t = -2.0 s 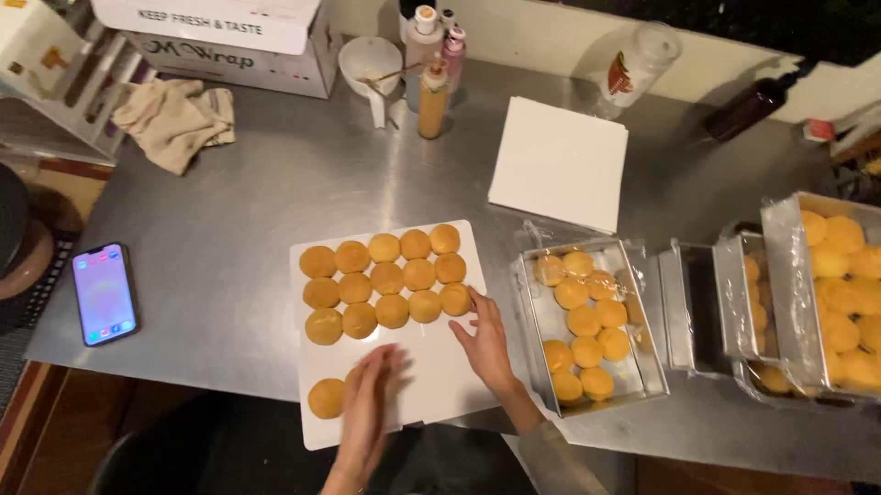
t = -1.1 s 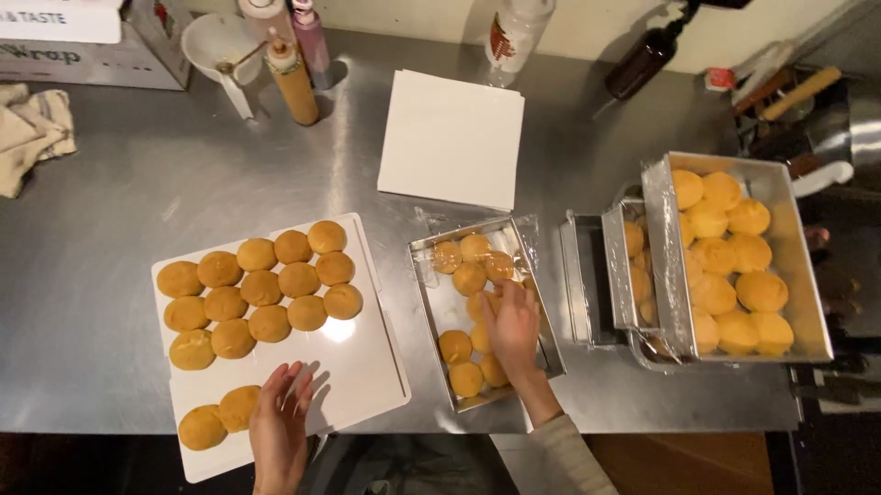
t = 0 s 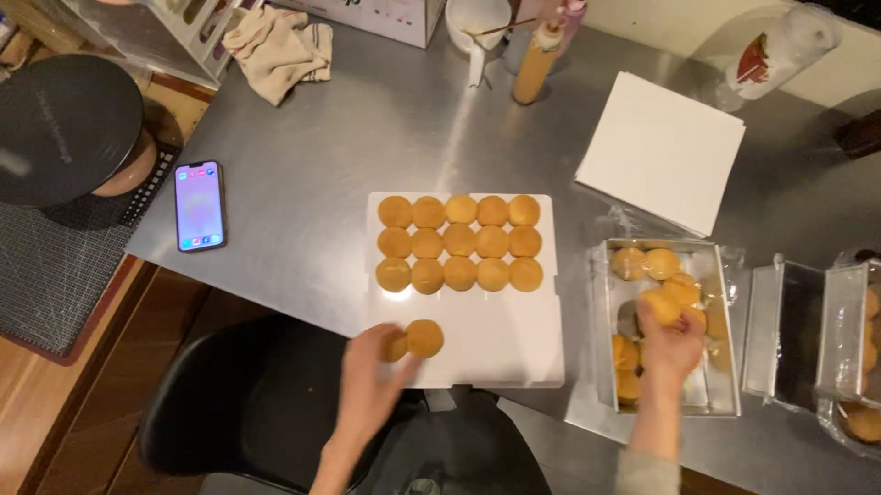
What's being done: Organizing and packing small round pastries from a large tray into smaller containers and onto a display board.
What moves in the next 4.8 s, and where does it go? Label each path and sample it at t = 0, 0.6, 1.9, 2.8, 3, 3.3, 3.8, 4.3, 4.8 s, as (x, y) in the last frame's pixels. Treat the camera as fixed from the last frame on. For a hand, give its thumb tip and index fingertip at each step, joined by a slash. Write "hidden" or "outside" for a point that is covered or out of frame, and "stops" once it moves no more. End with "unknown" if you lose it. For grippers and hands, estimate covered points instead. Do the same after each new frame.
round golden pastry: (659, 307) (419, 297) (393, 307) stops
left hand: (418, 356)/(400, 330) (423, 366)/(418, 322) (396, 374)/(372, 321) (372, 308)/(375, 296) (365, 314)/(369, 301) (356, 317)/(361, 300) (407, 220)/(384, 195) (407, 221)/(386, 199) (437, 198)/(432, 178)
right hand: (643, 302)/(676, 309) (391, 304)/(432, 283) (420, 363)/(426, 316) (406, 311)/(402, 296) (404, 311)/(398, 295) (438, 337)/(434, 320) (421, 221)/(434, 183) (416, 228)/(422, 201) (480, 195)/(490, 171)

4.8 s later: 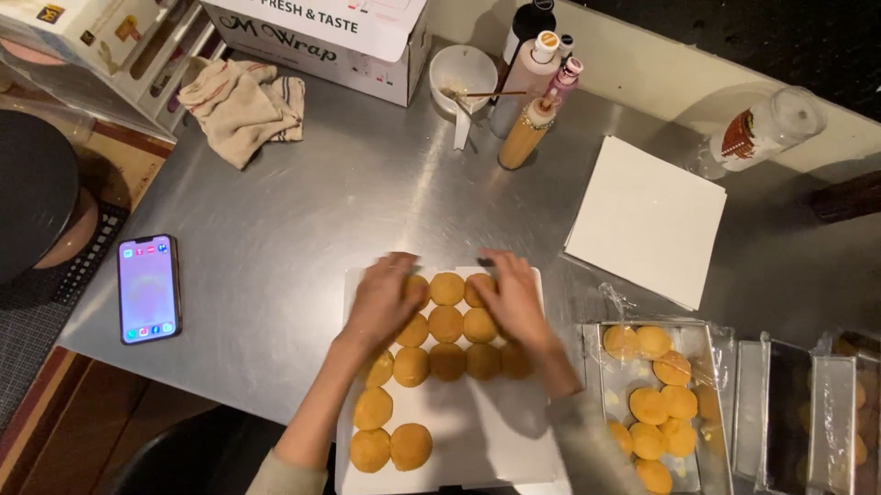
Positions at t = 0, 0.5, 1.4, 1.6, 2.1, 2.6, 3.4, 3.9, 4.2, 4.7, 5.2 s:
darker round golden pastry: (410, 447) (410, 447) (410, 447) (410, 447) (410, 447) (410, 447) (410, 447) (410, 446) (409, 447) (408, 448) (432, 455)
left hand: (424, 286)/(418, 261) (435, 287)/(420, 259) (392, 385)/(357, 349) (396, 389)/(359, 348) (454, 391)/(443, 345) (447, 379)/(440, 344) (386, 422)/(351, 395) (388, 416)/(354, 390) (379, 490)/(342, 432) (381, 465)/(357, 425) (380, 470)/(347, 423)
right hand: (469, 281)/(480, 252) (478, 293)/(489, 264) (406, 384)/(417, 358) (422, 378)/(444, 356) (486, 369)/(501, 346) (477, 377)/(488, 349) (482, 407)/(498, 379) (403, 480)/(417, 426) (403, 468)/(416, 424) (408, 464)/(411, 422) (417, 471)/(432, 431)

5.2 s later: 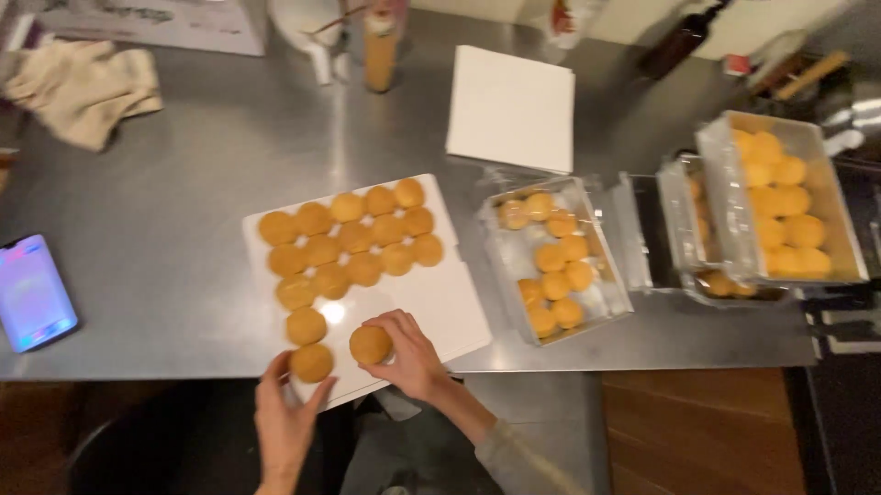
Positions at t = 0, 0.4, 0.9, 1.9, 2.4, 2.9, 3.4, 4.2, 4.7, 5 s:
darker round golden pastry: (369, 344) (524, 245) (519, 249) stops
round golden pastry: (551, 257) (551, 257) (551, 257) (554, 242) (347, 313) stops
round golden pastry: (513, 213) (513, 213) (513, 213) (513, 213) (513, 213) (513, 213) (513, 213) (508, 214) (553, 238) (400, 306)
left hand: (331, 382)/(288, 354) (304, 357)/(273, 354) (335, 363)/(272, 349) (310, 336)/(279, 320) (310, 325)/(287, 321) (305, 330)/(289, 326) (362, 347)/(344, 322) (373, 355)/(368, 342) (350, 350)/(346, 336) (345, 361)/(345, 348)
right hand: (362, 366)/(367, 328) (511, 261)/(522, 233) (547, 258)/(548, 232) (553, 251)/(565, 227) (329, 325)/(357, 294) (352, 328)/(370, 296) (460, 316)/(456, 298) (497, 231)/(519, 207) (543, 252)/(568, 230) (400, 325)/(400, 292)

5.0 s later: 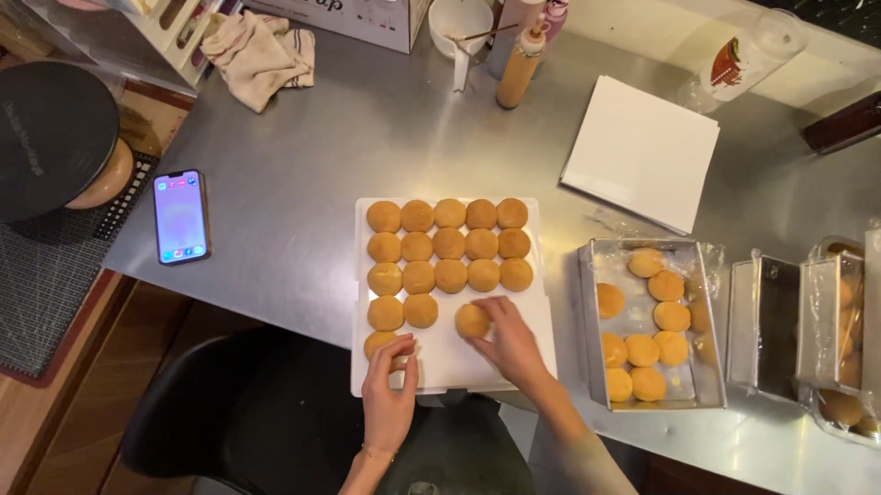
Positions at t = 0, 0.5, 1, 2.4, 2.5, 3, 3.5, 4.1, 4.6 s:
round golden pastry: (472, 319) (453, 308) stops
pale round golden pastry: (646, 263) (646, 263) (646, 263) (639, 258) (642, 259) (507, 311) (486, 304) stops
left hand: (411, 358)/(414, 345) (370, 375)/(374, 364) (432, 342)/(430, 336) (465, 371)/(468, 363) (464, 371)/(467, 364) (440, 364)/(443, 358) (417, 377)/(421, 371) (476, 336)/(468, 324) (480, 351)/(477, 341)
right hand: (467, 338)/(475, 306) (447, 325)/(465, 295) (452, 327)/(467, 293) (615, 263)/(648, 259) (619, 265)/(654, 257) (491, 323)/(509, 291) (491, 328)/(522, 306) (600, 357)/(597, 346) (628, 357)/(643, 322)

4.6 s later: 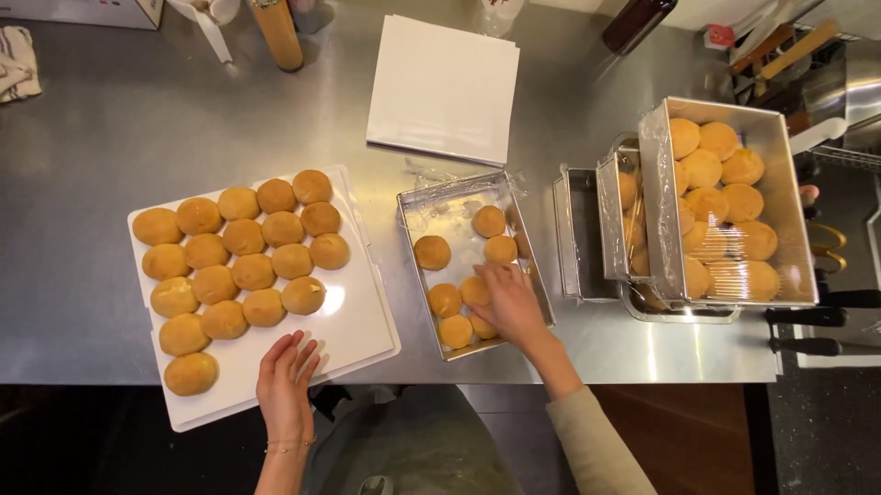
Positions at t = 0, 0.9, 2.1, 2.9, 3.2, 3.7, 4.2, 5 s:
round golden pastry: (443, 300) (399, 278) (324, 253) stops
round golden pastry: (329, 252) (329, 252) (329, 252) (329, 252) (329, 252) (329, 252) (329, 252) (316, 205)
white square display board: (262, 294) (262, 294) (262, 294) (262, 294) (257, 288) (259, 256) stops
left hand: (291, 349)/(292, 338) (292, 354)/(295, 342) (310, 357)/(321, 347) (352, 380)/(342, 354) (358, 373)/(350, 337) (358, 338)/(359, 312) (225, 386)/(211, 369) (133, 450)/(117, 438)
right hand: (469, 305)/(475, 267) (390, 294)/(411, 252) (485, 299)/(482, 287) (550, 294)/(543, 288) (520, 302)/(522, 290) (537, 234)/(538, 219) (425, 257)/(426, 248) (315, 222)/(335, 190)

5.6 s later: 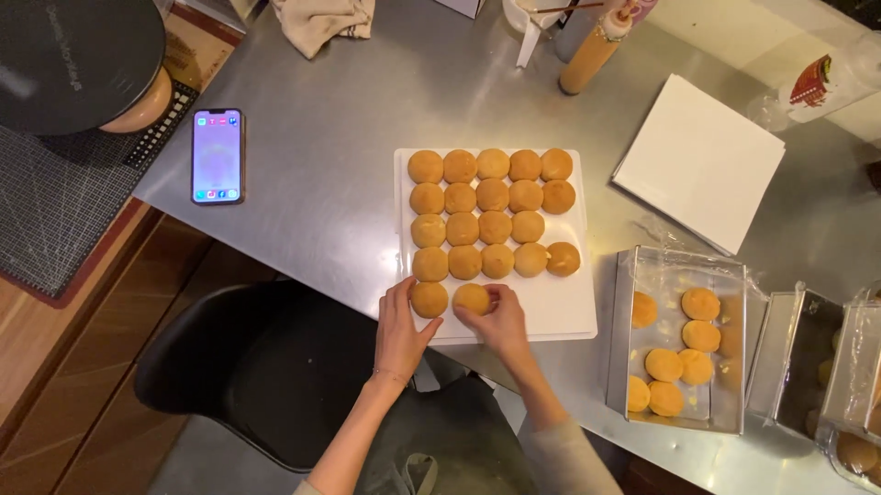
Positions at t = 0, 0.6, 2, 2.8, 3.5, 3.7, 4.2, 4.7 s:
round golden pastry: (463, 228) (463, 228) (463, 228) (463, 228) (459, 225) (457, 226) (488, 240) (495, 292)
left hand: (439, 320)/(413, 278) (431, 318)/(413, 283) (439, 327)/(407, 294) (439, 316)/(412, 287) (402, 324)/(390, 298) (382, 324)/(372, 299) (376, 315)/(369, 293) (437, 333)/(442, 322)
right hand: (454, 312)/(484, 288) (467, 320)/(488, 290) (478, 318)/(483, 287) (451, 318)/(475, 283) (454, 237)/(468, 209) (452, 236)/(470, 205) (470, 251)/(498, 228) (490, 312)/(514, 285)

